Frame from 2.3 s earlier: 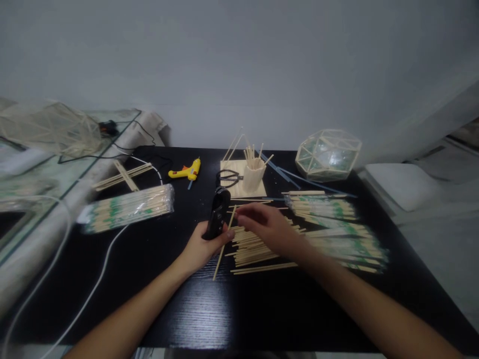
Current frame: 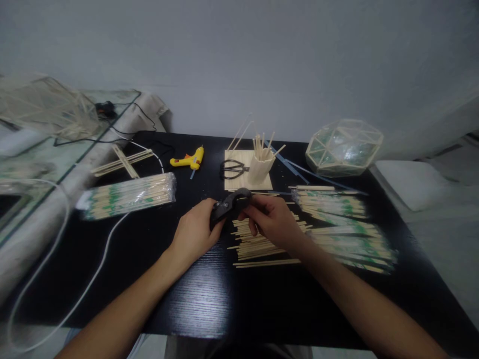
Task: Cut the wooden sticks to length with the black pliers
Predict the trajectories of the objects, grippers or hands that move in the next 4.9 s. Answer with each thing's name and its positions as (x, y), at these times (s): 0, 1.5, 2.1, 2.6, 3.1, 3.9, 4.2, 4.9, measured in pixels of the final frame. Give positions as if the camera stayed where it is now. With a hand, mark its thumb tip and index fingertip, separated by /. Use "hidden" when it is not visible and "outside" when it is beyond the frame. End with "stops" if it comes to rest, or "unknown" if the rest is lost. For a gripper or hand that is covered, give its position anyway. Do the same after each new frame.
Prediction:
black pliers: (229, 204) (204, 202) (203, 197) (209, 196) (192, 185) (195, 184) (202, 188) (218, 197)
wooden stick: hidden (238, 206) (239, 207) (235, 219) (235, 205) (238, 205) (239, 207) (243, 211)
left hand: (221, 215)/(218, 212) (217, 199)/(222, 210) (222, 206)/(222, 208) (229, 211)/(224, 216) (213, 195)/(207, 200) (213, 198)/(207, 200) unknown
right hand: (237, 204)/(241, 217) (241, 204)/(236, 197) (239, 206)/(244, 207) (231, 220)/(234, 221) (247, 205)/(245, 206) (261, 206)/(258, 209) (258, 211)/(256, 212) (252, 217)/(250, 220)

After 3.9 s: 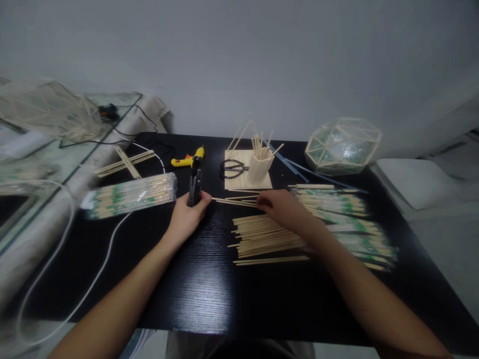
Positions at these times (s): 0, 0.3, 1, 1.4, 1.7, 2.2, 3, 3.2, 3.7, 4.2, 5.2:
black pliers: (195, 183) (203, 187) (218, 196) (221, 198) (221, 199) (221, 199) (222, 198) (222, 199) (217, 195) (221, 198) (223, 199)
wooden stick: hidden hidden hidden hidden hidden hidden (265, 183) (265, 182) (258, 191) (253, 198) (250, 201)
right hand: (261, 204)/(258, 208) (257, 210)/(256, 210) (252, 216)/(250, 219) (251, 211)/(252, 215) (252, 211)/(252, 215) (254, 210)/(252, 213) (266, 184)/(264, 184) (264, 182)/(262, 180) (254, 190)/(246, 188) (245, 199)/(237, 195) (243, 202)/(235, 196)

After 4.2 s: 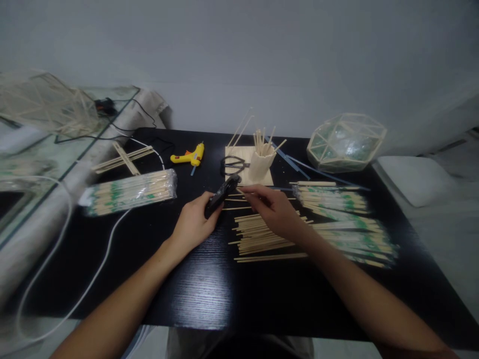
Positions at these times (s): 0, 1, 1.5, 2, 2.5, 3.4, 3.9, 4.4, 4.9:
black pliers: (222, 195) (223, 196) (224, 198) (226, 199) (226, 199) (201, 182) (221, 196) (228, 200) (228, 200)
wooden stick: (254, 195) (251, 198) (251, 199) (250, 199) (250, 199) (286, 167) (255, 195) (252, 198) (252, 198)
left hand: (220, 205)/(219, 204) (223, 206)/(221, 206) (224, 207)/(223, 205) (227, 209)/(225, 207) (226, 209)/(224, 210) (214, 192)/(212, 197) (225, 205)/(223, 204) (227, 211)/(227, 206) (227, 211)/(224, 212)
right hand: (247, 196)/(237, 192) (244, 199)/(236, 193) (244, 199)/(236, 195) (244, 199)/(238, 198) (243, 199)/(237, 199) (284, 162)/(280, 168) (246, 195)/(239, 189) (243, 198)/(239, 198) (243, 200)/(238, 198)

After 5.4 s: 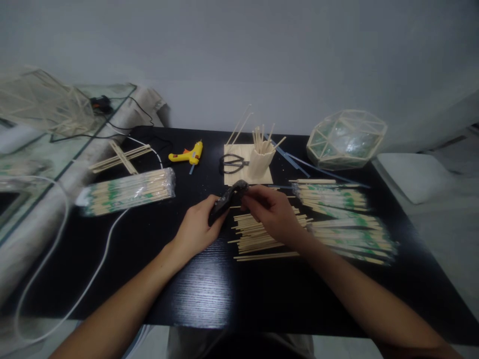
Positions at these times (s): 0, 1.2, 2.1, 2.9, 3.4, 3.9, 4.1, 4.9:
right hand: (242, 199)/(237, 197) (242, 200)/(238, 203) (241, 201)/(249, 221) (241, 199)/(246, 215) (242, 202)/(245, 214) (241, 203)/(247, 221) stops

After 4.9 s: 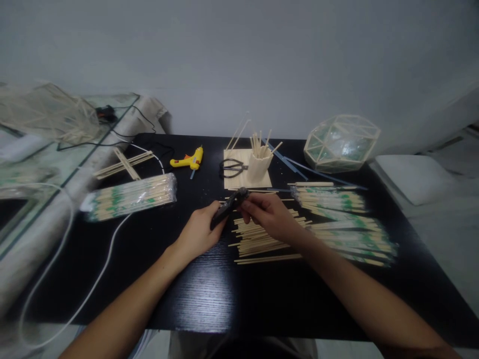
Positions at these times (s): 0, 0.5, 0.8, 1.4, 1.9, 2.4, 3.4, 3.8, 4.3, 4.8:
black pliers: (228, 205) (226, 208) (227, 208) (228, 209) (228, 208) (216, 194) (191, 184) (174, 183) (185, 182) (177, 184)
wooden stick: hidden hidden hidden hidden hidden (251, 196) (232, 225) (183, 226) (175, 235) (182, 232)
left hand: (225, 216)/(224, 220) (225, 217)/(224, 220) (226, 217)/(227, 217) (223, 220)/(223, 223) (224, 218)/(221, 222) (213, 205)/(208, 210) (209, 194)/(207, 200) (192, 188)/(191, 194) (199, 192)/(196, 198) (195, 189)/(192, 196)
right hand: (239, 202)/(247, 221) (240, 204)/(245, 223) (240, 205)/(244, 222) (241, 205)/(243, 220) (241, 202)/(241, 217) (245, 200)/(237, 193) (208, 205)/(217, 204) (211, 166)/(205, 163) (208, 172)/(201, 166) (206, 185)/(197, 176)

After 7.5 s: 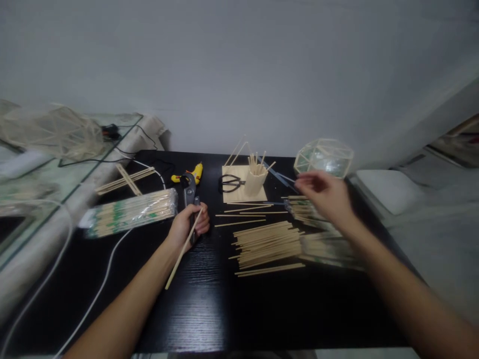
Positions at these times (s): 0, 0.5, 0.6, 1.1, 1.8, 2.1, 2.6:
black pliers: (190, 200) (192, 201) (192, 200) (190, 201) (186, 208) (193, 211) (202, 213)
wooden stick: (184, 248) (210, 247) (219, 246) (230, 235) (225, 219) (227, 219) (232, 203)
left hand: (205, 208)/(202, 213) (209, 208)/(206, 212) (210, 208)/(206, 212) (208, 206)/(204, 209) (204, 205)/(199, 210) (208, 208)/(202, 213) (218, 212)/(217, 217)
right hand: (297, 184)/(299, 179) (288, 196)/(286, 188) (260, 219)/(255, 212) (236, 223)/(232, 220) (228, 206)/(224, 211) (222, 217)/(211, 211) (229, 204)/(223, 206)

